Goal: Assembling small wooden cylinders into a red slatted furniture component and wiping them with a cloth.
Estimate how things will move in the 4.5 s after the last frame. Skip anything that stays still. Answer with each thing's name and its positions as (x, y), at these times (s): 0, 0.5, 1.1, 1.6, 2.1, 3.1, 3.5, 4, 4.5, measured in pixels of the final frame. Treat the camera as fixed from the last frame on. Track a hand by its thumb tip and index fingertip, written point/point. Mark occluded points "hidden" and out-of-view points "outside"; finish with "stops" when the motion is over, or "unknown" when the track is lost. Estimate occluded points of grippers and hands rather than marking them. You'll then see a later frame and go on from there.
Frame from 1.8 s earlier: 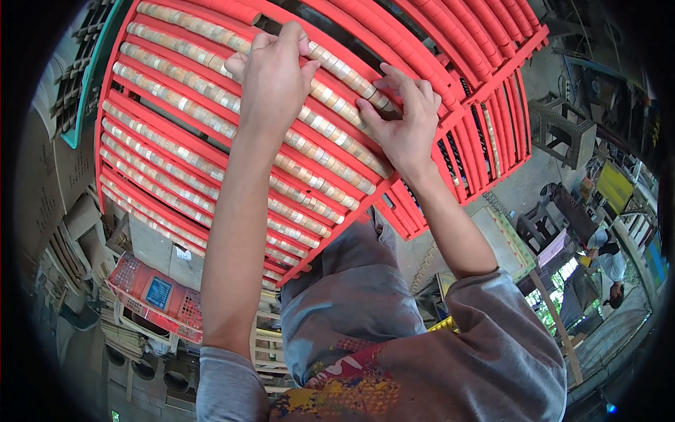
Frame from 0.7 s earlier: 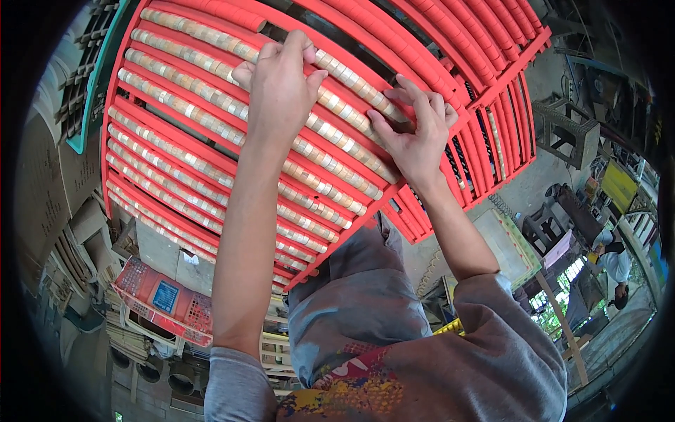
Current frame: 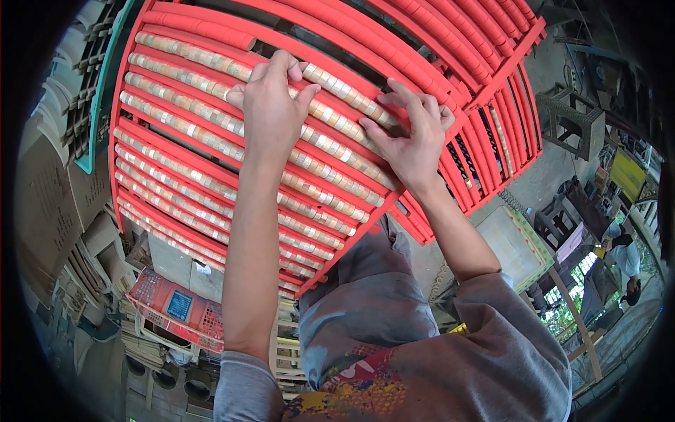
stack of small wooden cylinders, partly red: (351, 96) (352, 98) (345, 91) (351, 88) (362, 97) (350, 178) (350, 178) (350, 178) (335, 99)
left hand: (313, 84)/(294, 78) (304, 82)/(287, 80) (303, 82)/(289, 82) (309, 87)/(287, 87) (296, 82)/(289, 83) (269, 294)/(262, 299) (257, 307)/(255, 313) (243, 286)/(239, 291) (271, 131)/(266, 118)
right hand: (369, 122)/(392, 82) (376, 130)/(395, 94) (360, 115)/(375, 84) (365, 122)/(383, 91) (389, 140)/(408, 121) (333, 51)/(302, 40) (331, 54)/(333, 33) (322, 66)/(324, 55) (372, 110)/(389, 88)

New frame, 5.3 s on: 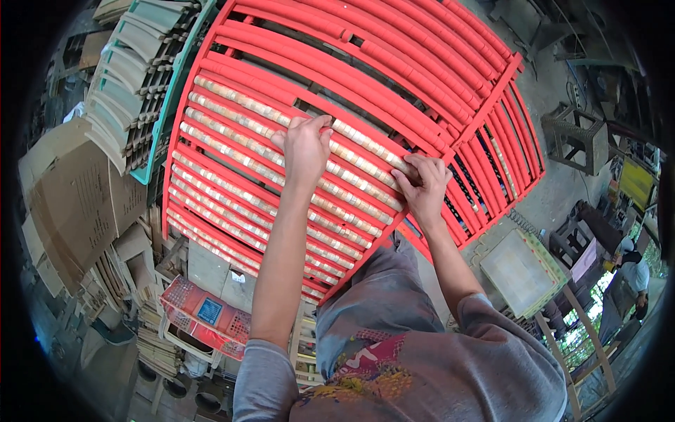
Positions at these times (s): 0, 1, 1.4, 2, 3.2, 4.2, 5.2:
stack of small wooden cylinders, partly red: (273, 91) (286, 90) (282, 90) (280, 88) (236, 370) (261, 372) (267, 404)
left hand: (329, 128)/(327, 121) (365, 274)/(358, 262) (366, 277)/(353, 263) (361, 278)/(349, 265) (303, 367)/(208, 320) (290, 374)/(251, 338) (280, 413)/(249, 361)
right hand: (397, 173)/(407, 162) (316, 93)/(270, 77) (313, 91)/(264, 73) (321, 92)/(267, 73) (306, 371)/(224, 314) (287, 382)/(255, 335) (284, 383)/(270, 380)

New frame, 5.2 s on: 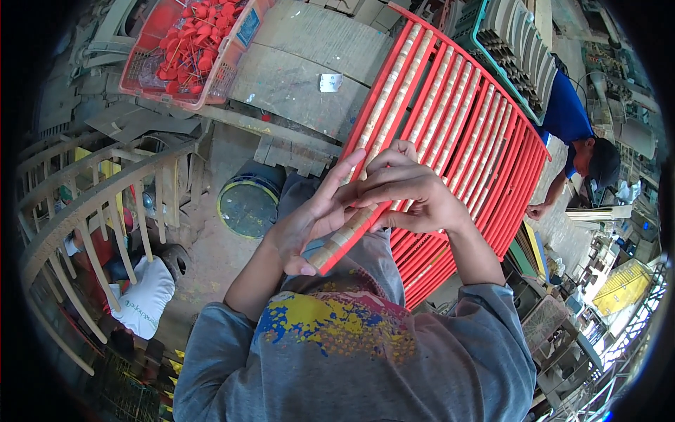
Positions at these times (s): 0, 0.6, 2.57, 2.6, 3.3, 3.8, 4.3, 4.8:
stack of small wooden cylinders, partly red: (345, 234) (286, 179) (438, 262) (439, 265) (444, 271) (445, 278) (446, 279) (442, 267)
small white and blue wiping cloth: (330, 82) (331, 85) (423, 329) (424, 331) (430, 317) (464, 256) (488, 293) (468, 289)
left hand: (306, 274)/(359, 153) (279, 217)/(265, 132) (425, 314)/(444, 189) (425, 317)/(445, 190) (423, 327)/(453, 199) (422, 342)/(453, 198) (392, 358)/(457, 201) (411, 325)/(455, 190)
right hand: (377, 233)/(361, 206) (331, 78)/(347, 69) (428, 320)/(431, 306) (427, 319)/(430, 306) (437, 317)/(435, 303) (462, 254)/(467, 237) (478, 274)/(482, 274) (439, 327)/(477, 230)

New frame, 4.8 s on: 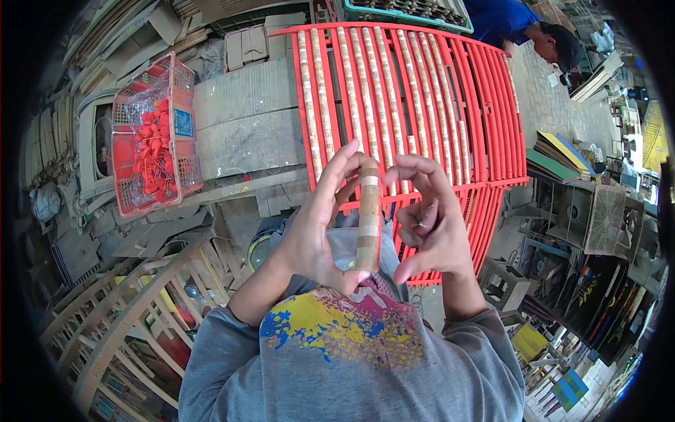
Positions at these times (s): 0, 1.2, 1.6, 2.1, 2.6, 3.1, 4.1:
stack of small wooden cylinders, partly red: (369, 216) (373, 210) (372, 221) (377, 217) (383, 210) (382, 207) (371, 227)
small white and blue wiping cloth: (419, 224) (406, 225) (452, 217) (418, 240) (385, 236) (384, 237) (383, 188)
left hand: (365, 287)/(348, 142) (377, 275)/(315, 132) (370, 291)/(332, 127) (371, 288)/(350, 121) (372, 277)/(361, 122) (375, 279)/(359, 121) (360, 297)/(356, 129)
right hand: (393, 278)/(399, 161) (388, 271)/(400, 164) (441, 238)/(433, 217) (409, 254)/(404, 233) (403, 276)/(384, 255) (403, 279)/(383, 266) (396, 217)/(380, 211)

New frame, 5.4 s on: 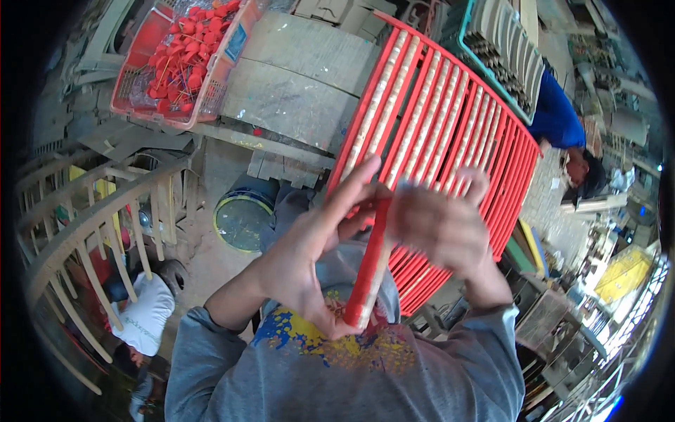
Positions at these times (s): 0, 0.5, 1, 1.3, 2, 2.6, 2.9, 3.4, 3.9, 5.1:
stack of small wooden cylinders, partly red: (374, 261) (369, 252) (341, 213) (372, 195) (457, 235) (486, 175) (477, 172) (476, 172) (478, 169) (463, 164)
small white and blue wiping cloth: (404, 192) (393, 178) (322, 85) stops
left hand: (355, 337)/(366, 155) (355, 335)/(352, 155) (348, 282)/(300, 136) (379, 248)/(344, 128) (467, 261)/(471, 188) (471, 216)/(468, 176) (467, 203)/(465, 171) (468, 202)/(474, 182) (482, 180)/(490, 168) (487, 157)/(494, 151)
right hand: (403, 236)/(391, 238) (408, 210)/(388, 209) (338, 93)/(342, 66) (383, 249)/(391, 144) (459, 263)/(485, 215) (482, 188)/(504, 155) (474, 186)/(491, 151) (476, 185)/(494, 150) (483, 185)/(499, 162) (470, 189)/(477, 191)

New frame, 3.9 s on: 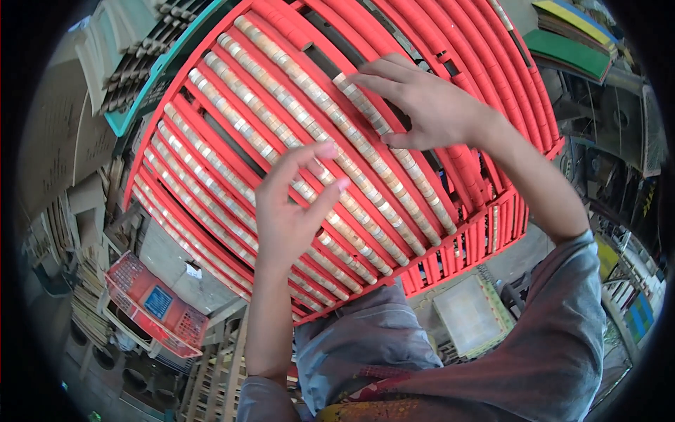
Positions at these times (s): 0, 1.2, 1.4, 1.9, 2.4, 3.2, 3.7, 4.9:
stack of small wooden cylinders, partly red: (365, 107) (349, 121) (352, 125) (355, 126) (359, 124) (375, 112) (380, 93) (364, 124)
left hand: (344, 185)/(328, 145) (338, 87)/(335, 58) (336, 82)/(335, 59) (339, 86)/(339, 63) (337, 94)/(339, 62) (295, 282)/(292, 261) (266, 317)/(259, 305) (334, 188)/(303, 148)
right hand: (392, 131)/(352, 76) (386, 156)/(399, 145) (385, 159)/(398, 150) (385, 167)/(403, 150) (387, 169)/(407, 149) (399, 144)/(405, 139) (358, 77)/(356, 66) (360, 299)/(365, 292)

